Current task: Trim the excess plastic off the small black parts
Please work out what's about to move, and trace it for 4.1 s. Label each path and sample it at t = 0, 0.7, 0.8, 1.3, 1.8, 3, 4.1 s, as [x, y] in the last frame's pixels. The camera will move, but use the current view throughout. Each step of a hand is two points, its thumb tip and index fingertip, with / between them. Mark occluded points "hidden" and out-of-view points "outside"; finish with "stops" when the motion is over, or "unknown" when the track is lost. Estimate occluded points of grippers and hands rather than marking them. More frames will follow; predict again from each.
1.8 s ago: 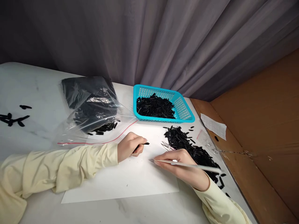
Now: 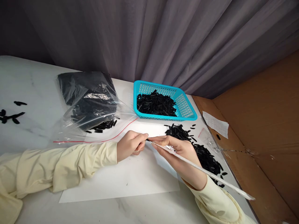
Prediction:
white-wrapped craft knife: [196, 167] [197, 167] [197, 167] [197, 176] [172, 182] [167, 187] [167, 187]
left hand: [149, 135]/[136, 149] [150, 134]/[136, 149] [150, 135]/[137, 149] [150, 135]/[137, 149] [150, 134]/[137, 148] [163, 98]/[158, 98] [171, 142]/[168, 148]
right hand: [156, 145]/[153, 148] [155, 145]/[153, 149] [155, 145]/[154, 149] [155, 146]/[154, 153] [154, 149]/[150, 154] [173, 155]/[160, 150] [162, 150]/[161, 155]

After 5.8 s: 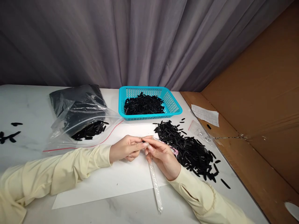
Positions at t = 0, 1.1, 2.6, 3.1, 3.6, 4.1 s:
white-wrapped craft knife: [154, 180] [154, 180] [154, 180] [154, 179] [182, 150] [201, 151]
left hand: [151, 144]/[148, 151] [146, 143]/[152, 138] [142, 135]/[138, 146] [139, 138]/[141, 146] [140, 139]/[139, 148] [140, 140]/[142, 148]
right hand: [148, 147]/[143, 139] [152, 142]/[150, 135] [156, 155]/[147, 152] [151, 159]/[152, 159] [153, 149]/[158, 154] [156, 144]/[155, 145]

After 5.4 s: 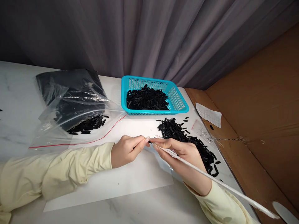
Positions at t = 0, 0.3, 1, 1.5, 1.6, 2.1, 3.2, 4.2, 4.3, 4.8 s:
white-wrapped craft knife: [206, 175] [206, 181] [186, 175] [139, 179] stops
handful of black plastic parts: hidden hidden hidden [143, 142] [143, 149] [131, 151] [131, 151] [130, 148] stops
left hand: [146, 140]/[145, 152] [146, 139]/[146, 150] [148, 98]/[147, 95] [158, 125]/[161, 128] [158, 130]/[161, 132] [146, 148]/[153, 144] [147, 150]/[153, 141] [146, 146]/[150, 141] stops
right hand: [157, 147]/[154, 151] [157, 148]/[156, 154] [163, 147]/[155, 142] [153, 150]/[151, 147] [149, 151]/[148, 152] [154, 143]/[151, 151] [155, 150]/[146, 146] [151, 154]/[142, 143] [152, 154]/[141, 142] [153, 149]/[149, 142]

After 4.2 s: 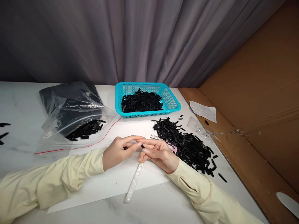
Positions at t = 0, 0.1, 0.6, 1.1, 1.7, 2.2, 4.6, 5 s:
handful of black plastic parts: [126, 148] [126, 148] [125, 148] [125, 152] [125, 152] [125, 153] hidden [141, 143]
left hand: [140, 144]/[145, 141] [140, 144]/[145, 140] [139, 144]/[144, 139] [137, 145]/[146, 144] [138, 150]/[148, 145] [137, 146]/[145, 147] unknown
right hand: [143, 151]/[136, 142] [143, 150]/[135, 141] [144, 146]/[142, 140] [144, 148]/[147, 138] [142, 151]/[147, 141] [141, 152]/[146, 139] [150, 131]/[150, 143] [143, 121]/[140, 133]

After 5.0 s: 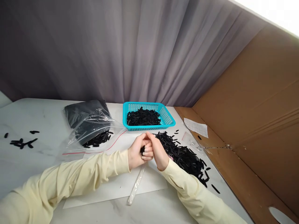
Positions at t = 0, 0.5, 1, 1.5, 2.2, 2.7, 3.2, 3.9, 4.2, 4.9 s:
small black plastic part: hidden hidden [148, 146] [145, 154] [145, 153] [145, 154] [144, 156] stops
handful of black plastic parts: [143, 150] [134, 150] [130, 149] [131, 158] [130, 157] stops
left hand: [149, 134]/[145, 142] [142, 142]/[142, 141] [139, 141]/[138, 145] [142, 155]/[147, 154] [140, 154]/[146, 152] [140, 155]/[145, 154] [140, 155]/[144, 156] [140, 155]/[144, 157] [140, 154]/[145, 154] [140, 153]/[144, 157]
right hand: [145, 132]/[142, 141] [134, 155]/[130, 154] [149, 146]/[148, 148] [148, 150]/[149, 153] [150, 153]/[149, 151] [146, 155]/[148, 152] [147, 156]/[149, 155] stops

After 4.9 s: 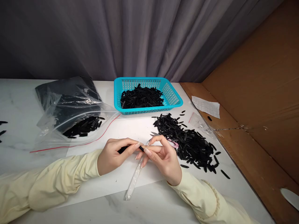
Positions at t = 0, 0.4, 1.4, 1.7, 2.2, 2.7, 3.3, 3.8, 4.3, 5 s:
small black plastic part: hidden hidden hidden hidden hidden hidden hidden hidden [126, 150] [143, 142]
handful of black plastic parts: [123, 149] [124, 150] [129, 152] [127, 152] [126, 150] [127, 151] [126, 149] [125, 147] [122, 149] [126, 145]
left hand: [138, 145]/[142, 148] [138, 146]/[143, 150] [143, 137]/[149, 134] [143, 141]/[151, 141] [142, 143]/[150, 138] [143, 143]/[150, 138] [142, 141]/[150, 139] [136, 127]/[150, 135] [134, 124]/[130, 148] [141, 146]/[148, 138]
right hand: [146, 149]/[152, 147] [143, 148]/[150, 148] [138, 149]/[140, 150] [145, 152]/[145, 150] [144, 151]/[142, 151] [145, 152]/[143, 149] [143, 151]/[146, 141] [156, 106]/[157, 97] [125, 148]/[128, 148] [146, 140]/[149, 145]

